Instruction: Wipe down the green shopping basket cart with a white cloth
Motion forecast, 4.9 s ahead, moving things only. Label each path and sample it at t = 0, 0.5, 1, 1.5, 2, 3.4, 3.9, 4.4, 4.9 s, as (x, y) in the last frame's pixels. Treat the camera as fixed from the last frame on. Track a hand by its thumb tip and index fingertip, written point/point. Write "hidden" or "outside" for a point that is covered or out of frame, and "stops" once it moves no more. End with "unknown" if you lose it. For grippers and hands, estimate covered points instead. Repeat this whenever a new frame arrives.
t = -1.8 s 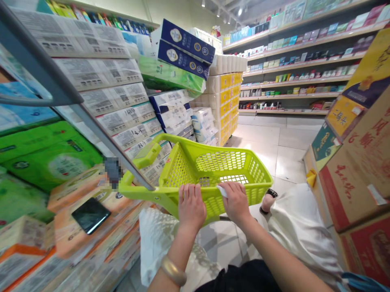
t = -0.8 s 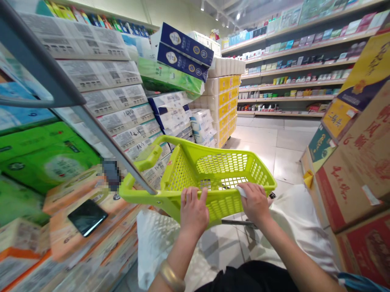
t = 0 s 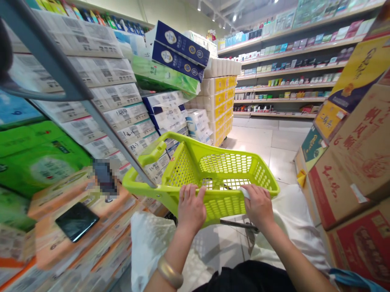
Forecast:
green shopping basket cart: (208, 178) (208, 175) (205, 174) (204, 175) (206, 175) (207, 176) (210, 177) (217, 174) (219, 172)
white cloth: (245, 192) (225, 198) (228, 205) (228, 211) (222, 210) (216, 206) (220, 212) (219, 206) (209, 205)
left hand: (199, 203)/(205, 188) (207, 207)/(214, 186) (202, 194)/(204, 185) (196, 192)/(201, 188) (197, 194)/(202, 190) (198, 196)/(204, 194) (201, 197)/(207, 196) (205, 191)/(209, 192) (203, 191)/(203, 181)
right hand: (247, 195)/(241, 188) (231, 203)/(223, 193) (234, 210)/(224, 199) (235, 217)/(223, 205) (228, 215)/(218, 203) (224, 215)/(215, 208) (230, 220)/(219, 212) (228, 215)/(219, 207) (217, 213)/(209, 203)

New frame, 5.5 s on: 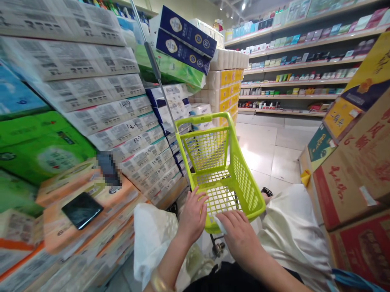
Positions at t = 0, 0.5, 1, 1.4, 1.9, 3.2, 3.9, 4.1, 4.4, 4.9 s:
green shopping basket cart: (218, 172) (219, 170) (221, 169) (222, 170) (221, 169) (222, 171) (222, 170) (222, 169) (222, 166) (224, 162)
white cloth: (220, 224) (243, 210) (236, 214) (216, 220) (211, 222) (222, 223) (232, 216) (241, 210) (217, 213) (219, 207)
left hand: (204, 203)/(209, 197) (200, 196)/(205, 200) (204, 196)/(209, 200) (205, 198)/(211, 200) (203, 201)/(210, 202) (204, 203)/(210, 203) (207, 201)/(212, 203) (207, 200)/(212, 202) (205, 195)/(210, 198) (206, 190)/(211, 194)
right hand: (225, 228)/(214, 219) (242, 216)/(234, 205) (239, 219)/(230, 208) (221, 226)/(212, 215) (220, 229)/(210, 217) (226, 227)/(217, 217) (235, 221)/(227, 212) (242, 215)/(235, 206) (220, 217)/(214, 209) (223, 210)/(217, 203)

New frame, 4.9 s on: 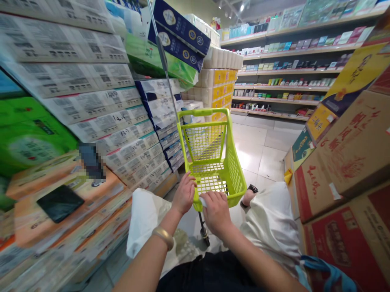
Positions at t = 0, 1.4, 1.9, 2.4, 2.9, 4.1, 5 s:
white cloth: (204, 201) (196, 205) (197, 205) (208, 205) (232, 198) (221, 187) (212, 203)
left hand: (192, 185)/(197, 189) (190, 187)/(196, 191) (192, 188)/(197, 192) (192, 189)/(197, 192) (188, 190)/(195, 192) (198, 191)/(202, 194) (187, 196)/(192, 199)
right hand: (207, 204)/(202, 197) (199, 210)/(193, 201) (201, 210)/(195, 202) (213, 209)/(206, 201) (234, 201)/(227, 197) (224, 194)/(214, 190) (212, 206)/(205, 204)

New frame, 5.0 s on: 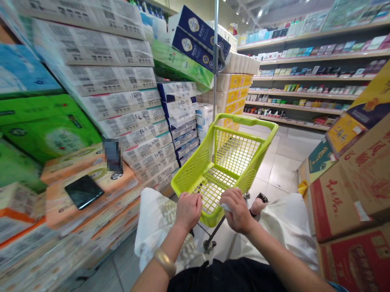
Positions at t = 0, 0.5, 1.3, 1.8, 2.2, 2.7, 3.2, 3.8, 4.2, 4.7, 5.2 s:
white cloth: (226, 207) (214, 213) (216, 215) (210, 217) (222, 199) (218, 212) (218, 204) (212, 211) (225, 190) (228, 183) (214, 189)
left hand: (199, 196)/(203, 201) (199, 197)/(203, 200) (201, 198)/(202, 205) (201, 199)/(201, 207) (201, 200)/(200, 209) (201, 201)/(200, 209) (200, 199)/(199, 208) (199, 199)/(197, 207) (200, 199)/(199, 208) (198, 196)/(196, 206) (211, 198)/(210, 183)
right hand: (225, 209)/(218, 207) (212, 214)/(210, 209) (211, 206)/(211, 208) (208, 211)/(209, 213) (217, 195)/(217, 199) (212, 204)/(213, 207) (213, 198)/(214, 202) (207, 203)/(210, 207) (219, 188)/(221, 194) (223, 182)/(224, 187) (211, 186)/(214, 188)

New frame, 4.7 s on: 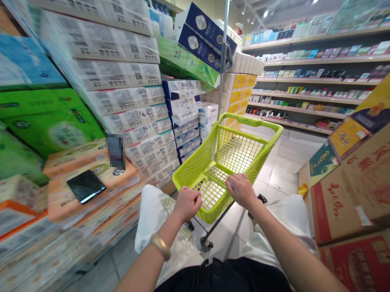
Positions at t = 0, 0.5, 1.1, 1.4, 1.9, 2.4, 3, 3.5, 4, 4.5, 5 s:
white cloth: (230, 182) (215, 189) (221, 182) (219, 181) (219, 179) (220, 180) (215, 182) (220, 179) (222, 180) (221, 179) (217, 183)
left hand: (200, 195)/(197, 205) (212, 198)/(212, 182) (209, 199)/(209, 194) (206, 198)/(207, 194) (204, 197)/(205, 194) (202, 198)/(203, 194) (202, 198)/(202, 195) stops
right hand: (225, 182)/(226, 187) (212, 185)/(215, 188) (218, 180)/(220, 184) (217, 178)/(219, 183) (215, 179)/(217, 184) (216, 178)/(218, 183) (213, 181)/(215, 185) (216, 179)/(218, 184) (219, 178)/(222, 183) (217, 178)/(220, 184) (211, 182)/(213, 184)

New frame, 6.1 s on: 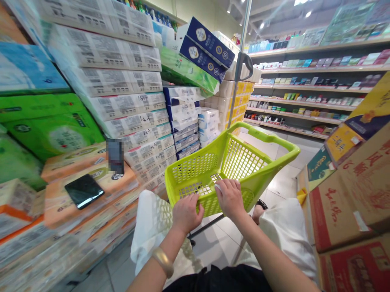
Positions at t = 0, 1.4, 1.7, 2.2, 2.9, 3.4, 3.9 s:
white cloth: (218, 187) (218, 183) (240, 178) (248, 176) (247, 176) (241, 180) (245, 180)
left hand: (199, 204)/(200, 200) (214, 197)/(216, 180) (213, 200)/(215, 184) (214, 204)/(216, 187) (214, 205)/(217, 188) (212, 206)/(216, 188) (210, 206)/(214, 190)
right hand: (215, 188)/(214, 186) (219, 182)/(218, 182) (236, 178)/(235, 177) (245, 175)/(244, 174) (244, 176)/(243, 175) (239, 179)/(238, 178) (241, 180)/(240, 178)

